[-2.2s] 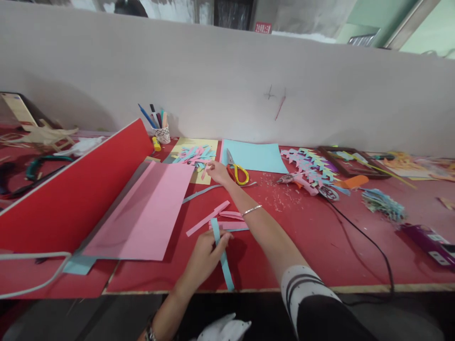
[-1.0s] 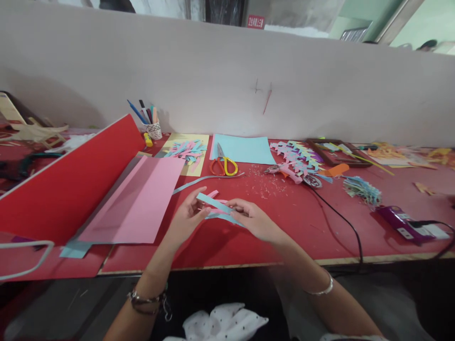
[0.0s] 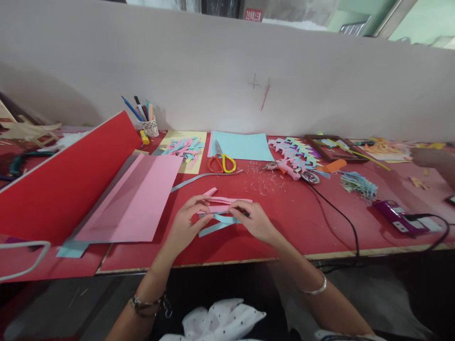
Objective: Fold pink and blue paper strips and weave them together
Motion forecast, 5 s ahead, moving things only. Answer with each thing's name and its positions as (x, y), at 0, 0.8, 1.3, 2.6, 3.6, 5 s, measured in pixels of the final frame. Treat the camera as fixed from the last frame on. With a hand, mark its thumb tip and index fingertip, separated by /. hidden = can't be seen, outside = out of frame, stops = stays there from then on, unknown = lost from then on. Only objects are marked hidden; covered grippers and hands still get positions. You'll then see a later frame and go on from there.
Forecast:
light blue paper strip: (219, 222) (224, 220) (220, 217) (220, 212) (224, 220) (223, 216)
left hand: (212, 213)/(209, 220) (220, 219)/(221, 215) (217, 217)/(219, 213) (203, 207)/(206, 211) (203, 214)/(206, 218) (181, 207)/(186, 211)
right hand: (230, 210)/(227, 217) (221, 221)/(221, 228) (222, 217)/(227, 222) (229, 209)/(229, 216) (213, 218)/(210, 211) (248, 202)/(249, 218)

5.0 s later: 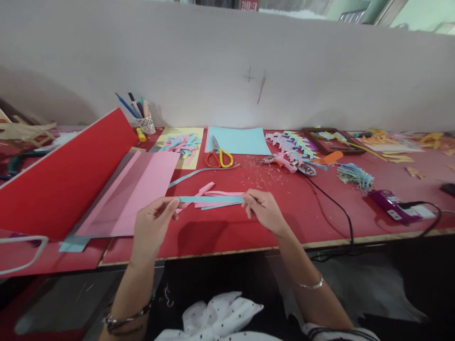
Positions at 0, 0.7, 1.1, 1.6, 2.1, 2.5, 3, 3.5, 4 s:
light blue paper strip: (210, 200) (236, 183) stops
light blue paper strip: (201, 170) (201, 170) (201, 170) (201, 170) (202, 164) (208, 203) (220, 188) (219, 187) (220, 192)
left hand: (178, 199)/(183, 204) (181, 205)/(183, 204) (181, 212)/(183, 203) (190, 216)/(194, 206) (184, 196)/(180, 182) (172, 168)/(194, 172) (228, 192)/(223, 199) (223, 195)/(215, 205) (217, 191)/(214, 204)
right hand: (244, 194)/(245, 210) (258, 182)/(259, 190) (214, 186)/(208, 184) (207, 172)/(202, 168) (215, 158)/(210, 161) (219, 174)/(206, 184) (228, 174)/(216, 174) (228, 181)/(236, 184) (233, 175)/(238, 183)

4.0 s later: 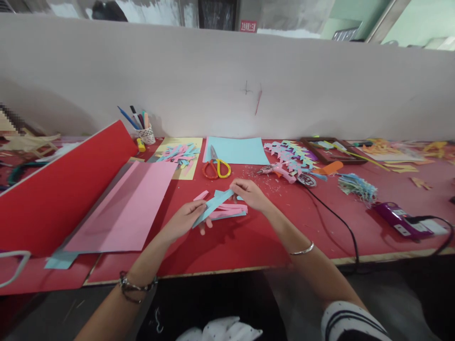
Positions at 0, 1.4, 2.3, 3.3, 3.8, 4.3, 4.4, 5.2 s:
light blue paper strip: (214, 205) (209, 208) (211, 208) (204, 199) (213, 181) (214, 192) stops
pink paper strip: (231, 207) (231, 207) (231, 207) (231, 207) (231, 207) (216, 200) (216, 196) (211, 188)
left hand: (210, 204)/(207, 217) (209, 211)/(206, 218) (201, 207)/(202, 217) (174, 201)/(176, 205) (180, 191)/(179, 182) (202, 181)/(205, 180) (208, 184)/(210, 183) (202, 185)/(204, 189)
right hand: (227, 187)/(233, 195) (214, 207)/(219, 212) (221, 207)/(221, 212) (234, 196)/(241, 205) (234, 177)/(236, 184) (215, 199)/(215, 200) (218, 196)/(218, 198) (221, 187)/(221, 187)

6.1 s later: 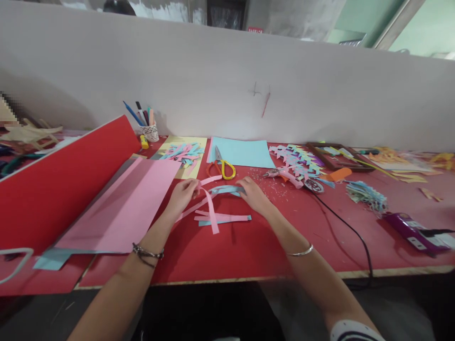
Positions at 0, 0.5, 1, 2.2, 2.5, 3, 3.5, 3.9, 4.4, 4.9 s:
light blue paper strip: (226, 189) (231, 175) (237, 190) (253, 197) (253, 198) (249, 190) (233, 200) (229, 201) (221, 205) (217, 205)
pink paper strip: (202, 188) (207, 190) (203, 186) (204, 187) (205, 187) (206, 185) (214, 189) (219, 192) (222, 189) (220, 185)
left hand: (200, 183)/(198, 192) (201, 183)/(204, 187) (196, 182)/(198, 188) (197, 181)/(199, 185) (198, 182)/(200, 185) (201, 181)/(203, 187) (208, 185)/(209, 192) (216, 188)/(216, 197) (216, 189)/(218, 194) (211, 186)/(215, 191)
right hand: (242, 191)/(234, 189) (245, 187)/(233, 186) (246, 186)/(233, 188) (255, 174)/(246, 174) (253, 176)/(245, 177) (245, 180)/(239, 181) (228, 194)/(222, 195) (226, 197)/(218, 193) (225, 194)/(221, 194) (223, 204)/(217, 188)

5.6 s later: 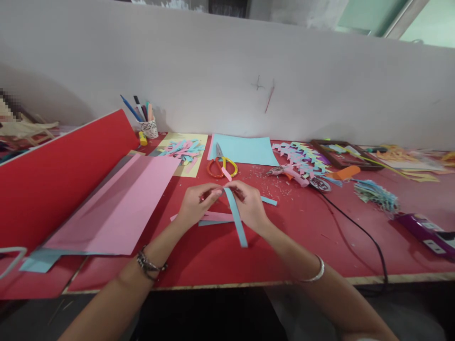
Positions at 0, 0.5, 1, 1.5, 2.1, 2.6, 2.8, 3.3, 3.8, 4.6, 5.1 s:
light blue paper strip: (230, 199) (227, 194) (229, 194) (224, 199) (231, 196) (234, 195) (231, 199) (221, 203) (217, 211) (220, 200) (220, 198)
pink paper strip: (225, 182) (218, 186) (221, 190) (220, 190) (221, 192) (225, 192) (222, 191) (234, 193) (230, 195) (236, 194) (234, 190)
left hand: (220, 191)/(220, 198) (220, 189)/(216, 198) (222, 196)/(219, 204) (221, 193)/(216, 204) (221, 195)/(213, 207) (224, 197)/(214, 211) (223, 195)/(217, 206) (219, 190)/(224, 198) (225, 195)/(223, 193) (221, 190)/(219, 207) (217, 187)/(216, 200)
right hand: (227, 192)/(223, 193) (229, 187)/(228, 196) (231, 189)/(235, 199) (231, 188)/(235, 199) (225, 194)/(224, 201) (227, 192)/(228, 198) (226, 193)/(226, 198) (228, 192)/(225, 196) (226, 193)/(224, 200) (227, 190)/(229, 197) (229, 188)/(230, 195)

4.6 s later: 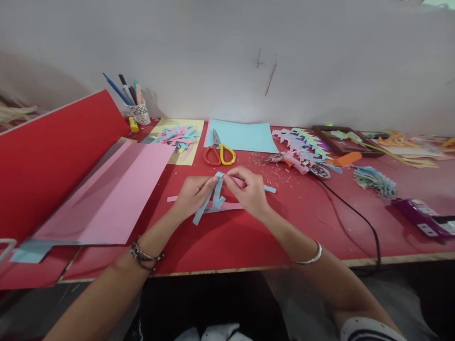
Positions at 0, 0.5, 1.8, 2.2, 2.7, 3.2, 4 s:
light blue paper strip: (217, 188) (217, 186) (223, 182) (227, 181) (220, 189) (219, 178) (220, 181)
pink paper strip: (234, 181) (232, 177) (218, 175) (222, 171) (218, 176) (222, 185) (224, 186)
left hand: (218, 177)/(216, 195) (213, 174)/(213, 188) (224, 182)/(219, 178) (225, 184)/(219, 197) (229, 186)/(225, 193) (224, 179)/(218, 190) (222, 182)/(220, 195)

